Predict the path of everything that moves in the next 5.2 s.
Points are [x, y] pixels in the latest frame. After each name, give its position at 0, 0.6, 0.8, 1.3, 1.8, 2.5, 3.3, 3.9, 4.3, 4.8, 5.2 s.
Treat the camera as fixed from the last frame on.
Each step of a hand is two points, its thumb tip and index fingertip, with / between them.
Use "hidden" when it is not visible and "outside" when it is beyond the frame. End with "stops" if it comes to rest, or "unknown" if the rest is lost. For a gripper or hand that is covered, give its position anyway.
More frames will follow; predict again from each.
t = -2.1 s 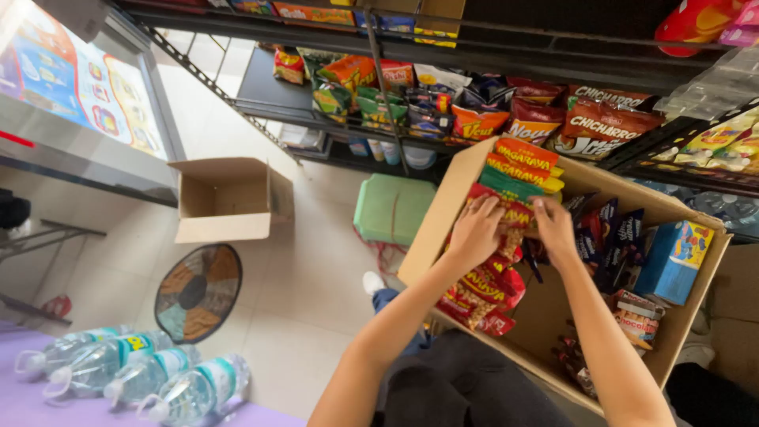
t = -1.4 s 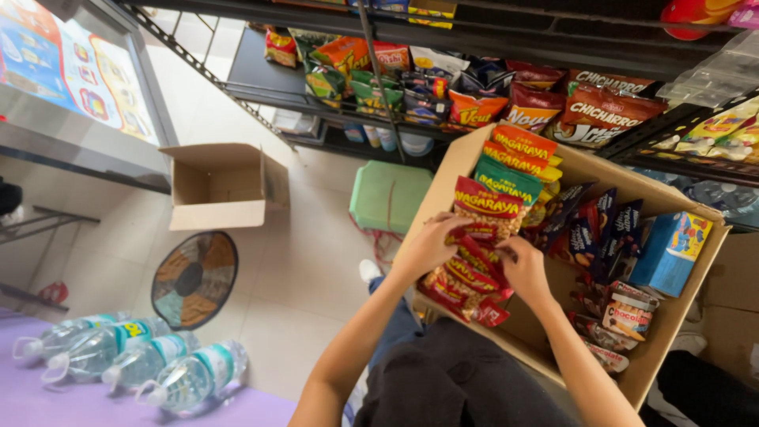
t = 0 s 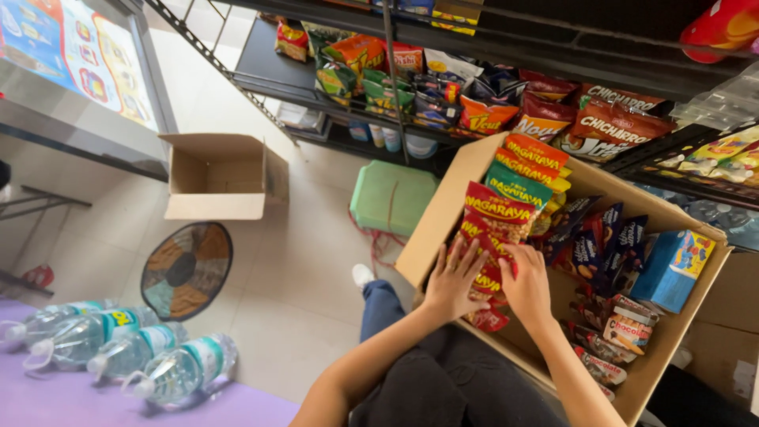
dark red Nagaraya packets: hidden hidden hidden hidden outside [297, 10] outside [181, 0] [194, 5] outside [209, 1]
orange Nagaraya packet: hidden hidden hidden hidden hidden hidden [243, 12] [243, 12] [285, 3] [298, 1] outside
left hand: [485, 306]/[485, 251] [407, 244]/[413, 207] [292, 167]/[295, 163] [186, 83]/[181, 100] [223, 40]/[222, 43] [238, 19]/[236, 16] [233, 13]/outside [199, 12]/[180, 4] [208, 14]/[183, 4] [214, 18]/[189, 5] [223, 15]/[200, 2]
right hand: [502, 260]/[505, 247] [449, 209]/[451, 206] [334, 179]/[333, 173] [239, 75]/[234, 68] [268, 33]/[267, 28] outside outside [265, 12]/[266, 7] outside outside outside

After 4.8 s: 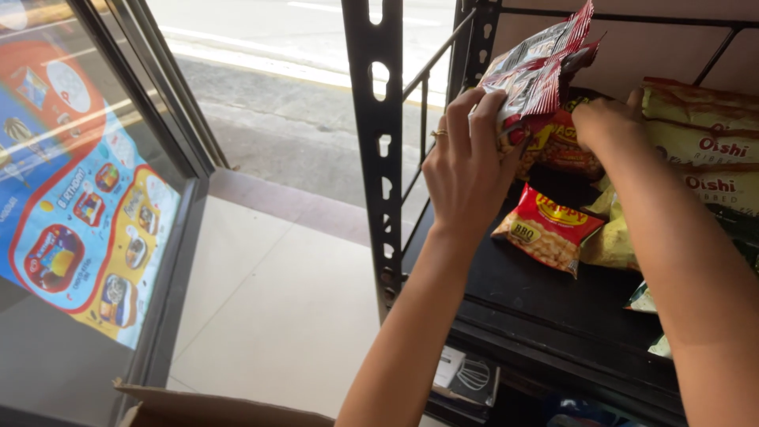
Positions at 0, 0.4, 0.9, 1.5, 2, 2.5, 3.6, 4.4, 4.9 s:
dark red Nagaraya packets: [540, 77] [555, 90] [591, 173] hidden hidden hidden hidden hidden hidden
orange Nagaraya packet: [565, 142] [653, 55] outside hidden hidden hidden hidden hidden hidden
left hand: [515, 136]/[495, 94] [536, 132]/[511, 95] [575, 203]/[529, 149] unknown
right hand: [596, 142]/[590, 135] [692, 33]/[705, 4] outside unknown

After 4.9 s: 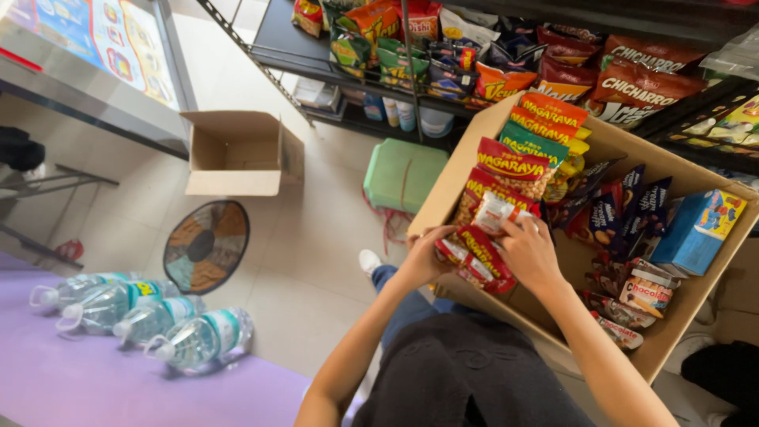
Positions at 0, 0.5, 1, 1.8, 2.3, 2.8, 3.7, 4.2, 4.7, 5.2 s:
orange Nagaraya packet: [500, 215] [501, 205] [508, 200] [606, 204] [511, 199] [502, 199] [505, 202] [481, 196] [484, 180] [622, 179]
left hand: [457, 270]/[453, 228] [452, 267]/[451, 238] [453, 264]/[447, 232] [460, 255]/[497, 222] [473, 200]/[469, 186] [496, 228]/[504, 192] [492, 209]/[505, 177] [423, 177]/[419, 182] [428, 186]/[433, 176] [533, 204]/[550, 175]
right hand: [499, 246]/[502, 240] [494, 239]/[497, 236] [493, 235]/[497, 230] [607, 221]/[607, 207] [529, 207]/[527, 197] [521, 213]/[533, 208] [516, 224]/[520, 206] [502, 195]/[509, 186] [510, 190]/[520, 185] [640, 179]/[659, 172]

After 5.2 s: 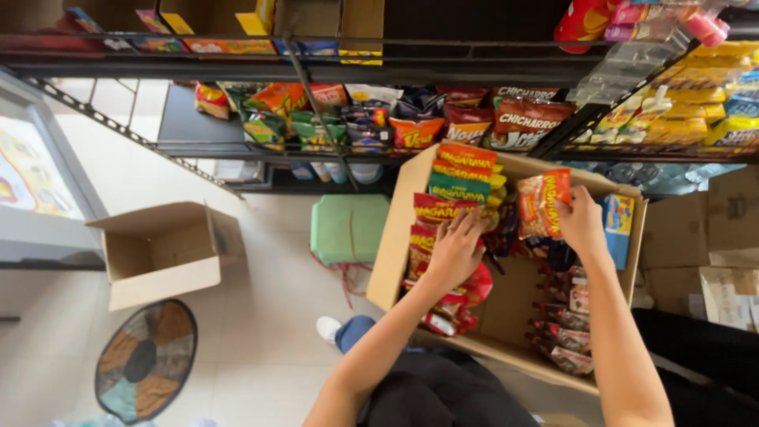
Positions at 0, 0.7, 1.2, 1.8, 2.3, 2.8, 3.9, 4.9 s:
orange Nagaraya packet: [544, 204] [516, 197] [523, 201] stops
brown Nagaraya Adobo packet: hidden hidden hidden hidden hidden [132, 92] [146, 99] [121, 111]
left hand: [482, 248]/[488, 219] [481, 245]/[481, 223] [346, 192]/[340, 193] [75, 213]/[77, 212] [83, 147]/[79, 147] [145, 106]/[128, 89] [152, 110]/[142, 104] [119, 119]/[111, 115]
right hand: [558, 200]/[570, 191] [528, 181]/[540, 176] [392, 189]/[392, 187] [150, 196]/[148, 189] [130, 148]/[127, 143] [159, 100]/[158, 98] [139, 61]/[146, 62] [154, 61]/[150, 61]

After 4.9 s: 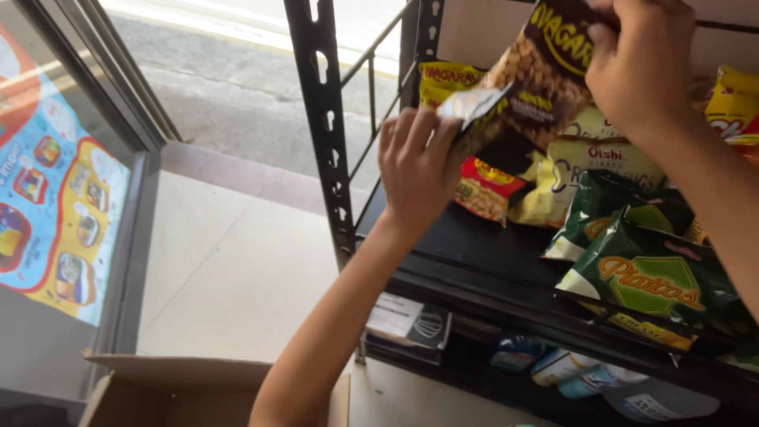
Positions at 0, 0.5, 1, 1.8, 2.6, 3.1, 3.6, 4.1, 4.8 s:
brown Nagaraya Adobo packet: [480, 119] [593, 192] hidden hidden hidden hidden hidden hidden hidden
brown Nagaraya Adobo packet: [548, 74] [570, 147] hidden hidden hidden hidden hidden hidden hidden
left hand: [451, 137]/[455, 122] [560, 158]/[554, 127] unknown
right hand: [605, 35]/[605, 30] [651, 156]/[614, 108] unknown

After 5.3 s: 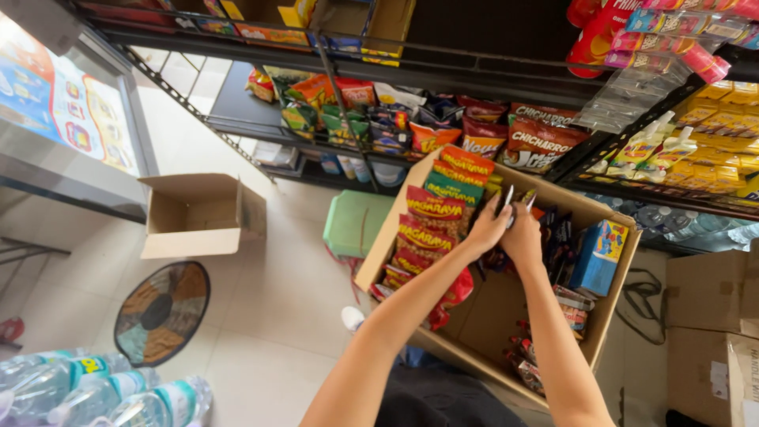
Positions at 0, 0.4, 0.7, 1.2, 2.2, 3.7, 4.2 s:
brown Nagaraya Adobo packet: [504, 213] [499, 209] [506, 198] [503, 211] [486, 225] hidden hidden
left hand: [509, 208]/[504, 194] [498, 220]/[482, 205] [512, 214]/[509, 214] [512, 223]/[503, 204] [461, 191]/[459, 182] [110, 80]/[107, 96] [99, 37]/[95, 29]
right hand: [499, 216]/[514, 203] [511, 214]/[544, 202] [520, 216]/[537, 202] [521, 216]/[538, 207] [493, 220]/[493, 205] [184, 91]/[181, 82] [182, 62]/[182, 56]

